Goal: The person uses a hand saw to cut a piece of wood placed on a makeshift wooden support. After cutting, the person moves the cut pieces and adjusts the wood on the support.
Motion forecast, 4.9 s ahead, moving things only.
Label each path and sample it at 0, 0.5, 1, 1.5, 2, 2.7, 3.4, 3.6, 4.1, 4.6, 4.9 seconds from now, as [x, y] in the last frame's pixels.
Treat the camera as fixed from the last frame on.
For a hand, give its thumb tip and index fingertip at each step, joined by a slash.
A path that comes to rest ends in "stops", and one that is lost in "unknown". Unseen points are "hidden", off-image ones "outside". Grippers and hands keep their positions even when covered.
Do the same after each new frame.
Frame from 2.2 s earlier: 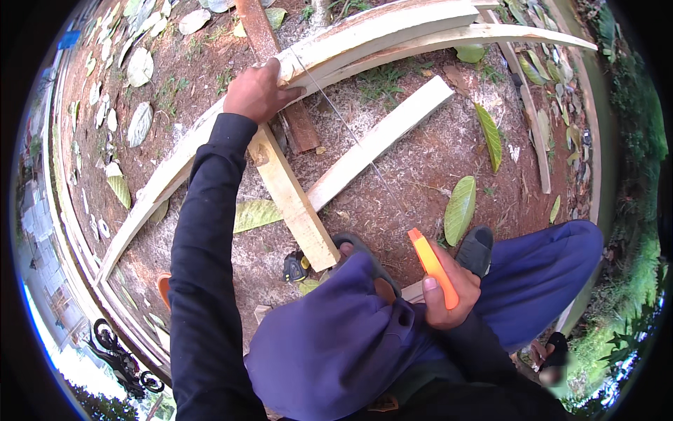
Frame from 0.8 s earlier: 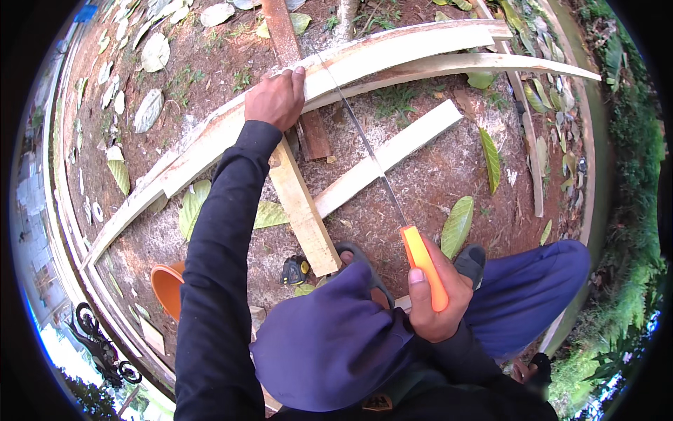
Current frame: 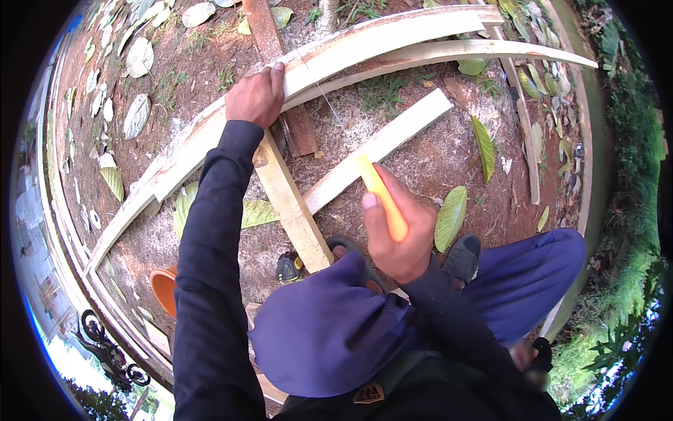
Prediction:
hand saw with orange handle: [357, 151] [370, 181] [373, 188] [360, 157] [334, 95] [375, 196] [321, 57] [378, 205] [374, 198] [405, 172] [404, 171]
short pale wood piece: [391, 36] [387, 36] [389, 37] [388, 38] [372, 42] [364, 46] [344, 45] [331, 57] [326, 56] [348, 49] [352, 35]
left hand: [282, 63]/[272, 79] [277, 66]/[268, 84] [282, 69]/[270, 84] [281, 65]/[270, 82] [283, 61]/[272, 79] [279, 67]/[268, 86] [282, 52]/[267, 70] [272, 68]/[258, 84] [273, 63]/[261, 78] [303, 84]/[273, 66] [295, 85]/[273, 62]
right hand: [369, 197]/[376, 159] [392, 240]/[396, 201] [390, 228]/[395, 193] [376, 198]/[380, 165] [345, 131]/[346, 111] [393, 244]/[397, 209] [327, 81]/[329, 64] [405, 256]/[405, 220] [399, 252]/[401, 218] [424, 234]/[429, 203] [422, 238]/[431, 201]

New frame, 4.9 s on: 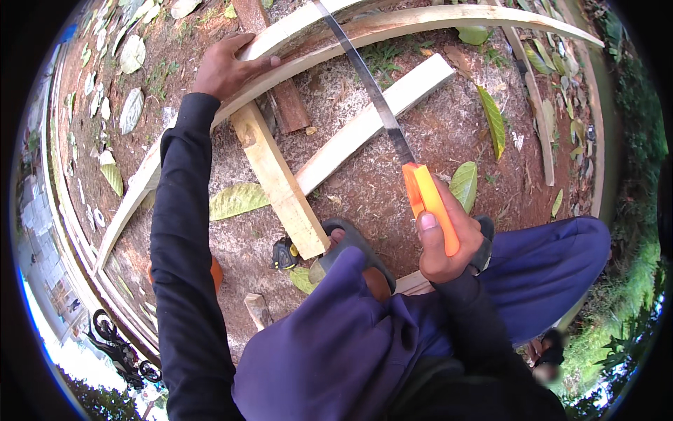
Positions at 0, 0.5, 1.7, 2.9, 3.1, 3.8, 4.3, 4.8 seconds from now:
hand saw with orange handle: [397, 137] [365, 125] [343, 122] [361, 150] [315, 71] [354, 140] [363, 156] [353, 148]
short wood piece with a weathered side: [200, 103] [198, 103] [202, 118] [200, 116] stops
short pale wood piece: [336, 5] outside [378, 3] [366, 3] [361, 12] [368, 5] [371, 11] [347, 22]
left hand: [279, 60]/[258, 41] [278, 59]/[258, 39] [284, 70]/[258, 60] [282, 75]/[252, 65] [289, 72]/[257, 63] [283, 76]/[253, 66] stops
right hand: [423, 215]/[432, 171] [395, 197]/[401, 151] [364, 169]/[367, 130] [392, 209]/[389, 171] [332, 110]/[332, 84] [383, 199]/[383, 159] [395, 218]/[395, 176] [377, 211]/[379, 170]

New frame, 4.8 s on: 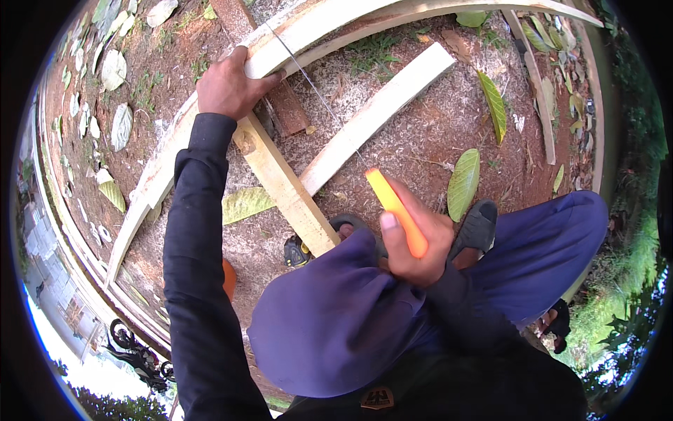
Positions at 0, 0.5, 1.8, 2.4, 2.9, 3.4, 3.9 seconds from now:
hand saw with orange handle: [362, 158] [317, 89] [345, 122] [299, 40] [416, 155] [485, 154] [447, 126]
short wood piece with a weathered side: [195, 121] [193, 122] [194, 121] [194, 115] [194, 126] [220, 234] [316, 325]
short pale wood piece: [342, 13] [358, 1] outside outside outside stops
left hand: [277, 75]/[245, 69] [281, 73]/[249, 64] [281, 73]/[249, 68] [285, 67]/[252, 57] [282, 73]/[249, 64] [314, 155]/[232, 114] [355, 261]/[327, 253]
right hand: [389, 221]/[389, 180] [335, 133]/[337, 102] [366, 166]/[366, 129] [311, 76]/[316, 58] [438, 234]/[447, 194] [512, 300]/[509, 249] [605, 236]/[579, 226]

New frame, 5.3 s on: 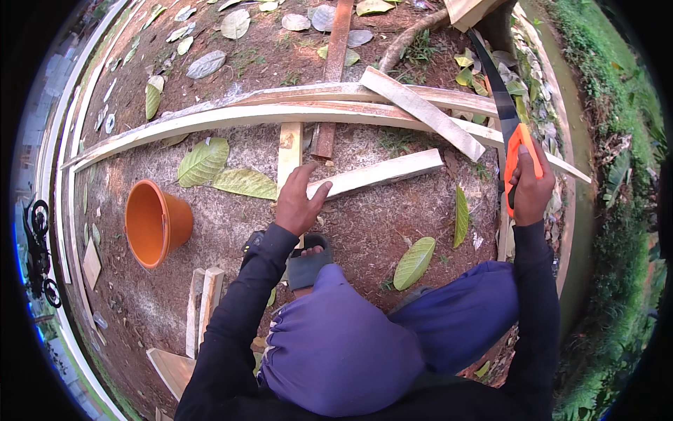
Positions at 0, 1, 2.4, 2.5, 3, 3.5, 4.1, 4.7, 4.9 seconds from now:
hand saw with orange handle: [509, 121] [519, 125] [464, 134] [460, 133] [445, 120] [466, 130] stops
short wood piece with a weathered side: [211, 303] [211, 303] [211, 303] [211, 303] [213, 301] [222, 196] [233, 155] stops
short pale wood piece: [424, 112] [412, 129] [194, 318] [194, 319] [201, 326] stops
left hand: [328, 185]/[314, 165] [417, 133]/[425, 116] [210, 329]/[195, 316] [210, 327]/[196, 315] [223, 312]/[207, 296] [225, 206]/[219, 177] [236, 221]/[221, 200] [223, 234]/[218, 210] [248, 236]/[225, 197]
right hand: [524, 148]/[524, 134] [545, 169]/[540, 147] [513, 163]/[502, 155] [510, 165]/[499, 156] [484, 152]/[475, 133] [493, 162]/[488, 142] stops

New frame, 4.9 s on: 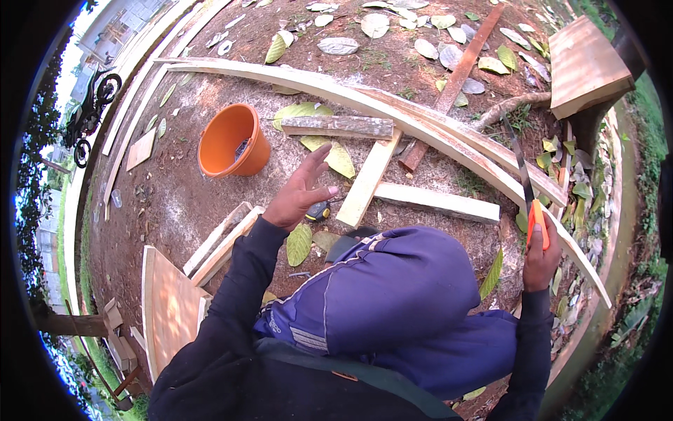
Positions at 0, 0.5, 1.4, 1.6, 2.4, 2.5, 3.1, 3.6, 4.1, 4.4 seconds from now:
hand saw with orange handle: [529, 193] [530, 184] [525, 172] [521, 172] [526, 180] [531, 180] [534, 185] [560, 210] [522, 269] [469, 266]
left hand: [334, 184]/[328, 148] [311, 246]/[310, 244] [343, 188]/[368, 209] [353, 169]/[384, 195] [347, 220]/[352, 218] [341, 232]/[346, 230] [340, 254]/[341, 254] [346, 267]/[348, 266] [336, 272]/[340, 271] [328, 275]/[334, 274]
right hand: [540, 225]/[542, 210] [540, 223]/[540, 206] [536, 209]/[537, 195] [534, 207]/[537, 193] [535, 214]/[540, 202] [532, 213]/[539, 201] [499, 217]/[511, 213] [548, 227]/[557, 220] [521, 254]/[533, 251] [472, 248]/[484, 243]

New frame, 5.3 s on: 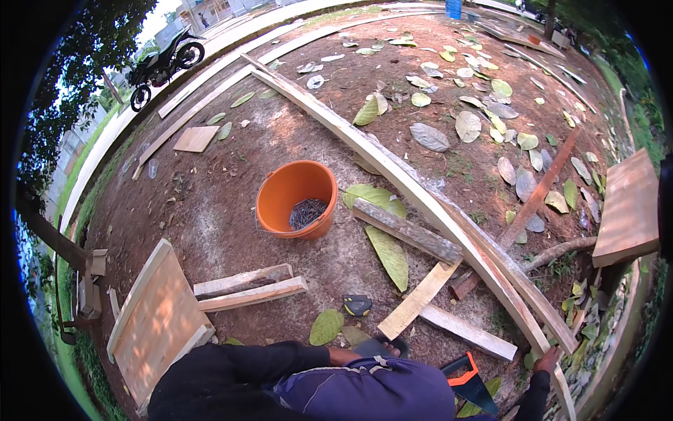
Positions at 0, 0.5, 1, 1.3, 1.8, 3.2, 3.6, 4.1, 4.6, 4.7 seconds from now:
long pale wooden beam: [436, 216] [433, 211] [434, 214] [441, 210] [421, 240] [427, 242] [502, 250] [470, 261] [442, 236] [450, 235]
left hand: [360, 371]/[369, 368] [376, 355]/[377, 368] [397, 340]/[387, 350] [456, 281]/[455, 291] [450, 279]/[457, 281] [292, 342]/[296, 332] [384, 308]/[397, 293] [361, 300]/[372, 290] [355, 323]/[365, 307] [350, 326]/[356, 310]
right hand: [542, 360]/[554, 346] [537, 358]/[549, 347] [538, 366]/[554, 355] [555, 375]/[570, 364] [520, 405]/[534, 394] [488, 341]/[509, 340] [433, 198]/[457, 186] [536, 356]/[546, 350] [537, 370]/[552, 350] [532, 369]/[546, 354]

